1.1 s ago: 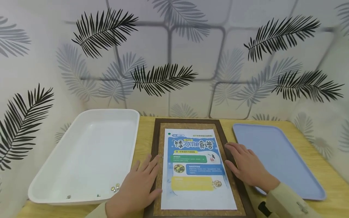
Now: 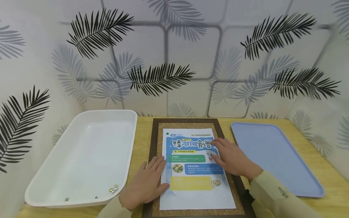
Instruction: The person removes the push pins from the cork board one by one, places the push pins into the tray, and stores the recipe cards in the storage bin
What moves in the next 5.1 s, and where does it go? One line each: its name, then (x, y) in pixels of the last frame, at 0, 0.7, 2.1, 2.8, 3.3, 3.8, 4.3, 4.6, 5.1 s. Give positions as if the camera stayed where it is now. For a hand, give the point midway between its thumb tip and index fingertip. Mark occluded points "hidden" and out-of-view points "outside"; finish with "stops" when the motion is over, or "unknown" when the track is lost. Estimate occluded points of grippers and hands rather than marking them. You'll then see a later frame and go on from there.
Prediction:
right hand: (209, 146) (194, 142) (172, 138) (171, 134) stops

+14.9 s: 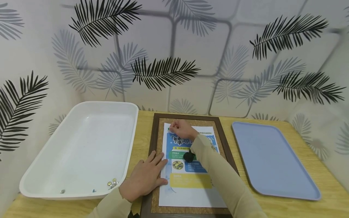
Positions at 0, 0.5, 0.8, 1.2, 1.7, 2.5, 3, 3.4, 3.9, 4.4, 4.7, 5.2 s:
green push pin: (169, 128) (171, 128) (171, 128) (173, 128) (179, 129) (183, 129) (186, 130) (193, 131) (202, 132) (212, 133) (216, 134) (223, 138)
right hand: (172, 128) (173, 127) (173, 127) (175, 128) (180, 127) (184, 128) (188, 129) (194, 130) (202, 132) (211, 132) (214, 134) (222, 137)

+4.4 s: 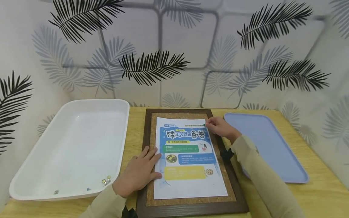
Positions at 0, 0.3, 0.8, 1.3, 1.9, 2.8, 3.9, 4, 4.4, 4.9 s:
green push pin: (204, 125) (209, 126) (216, 129) (225, 131) (238, 136) (242, 138) stops
right hand: (204, 124) (207, 126) (214, 129) (223, 131) (235, 135) (238, 137) (238, 138) stops

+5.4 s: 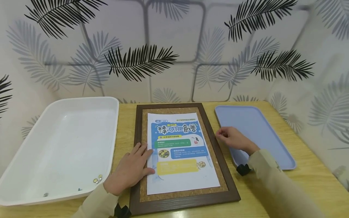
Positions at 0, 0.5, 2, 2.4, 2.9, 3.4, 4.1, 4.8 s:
colorful printed recipe card: (177, 150) (177, 150) (177, 151) (176, 151) (178, 149) (180, 148) (183, 147) (184, 147)
left hand: (156, 156) (154, 153) (154, 142) (155, 141) (154, 138) (154, 140) (157, 145) (158, 145)
right hand: (214, 135) (206, 139) (201, 137) (199, 136) (200, 138) (202, 137) (205, 136) (207, 135)

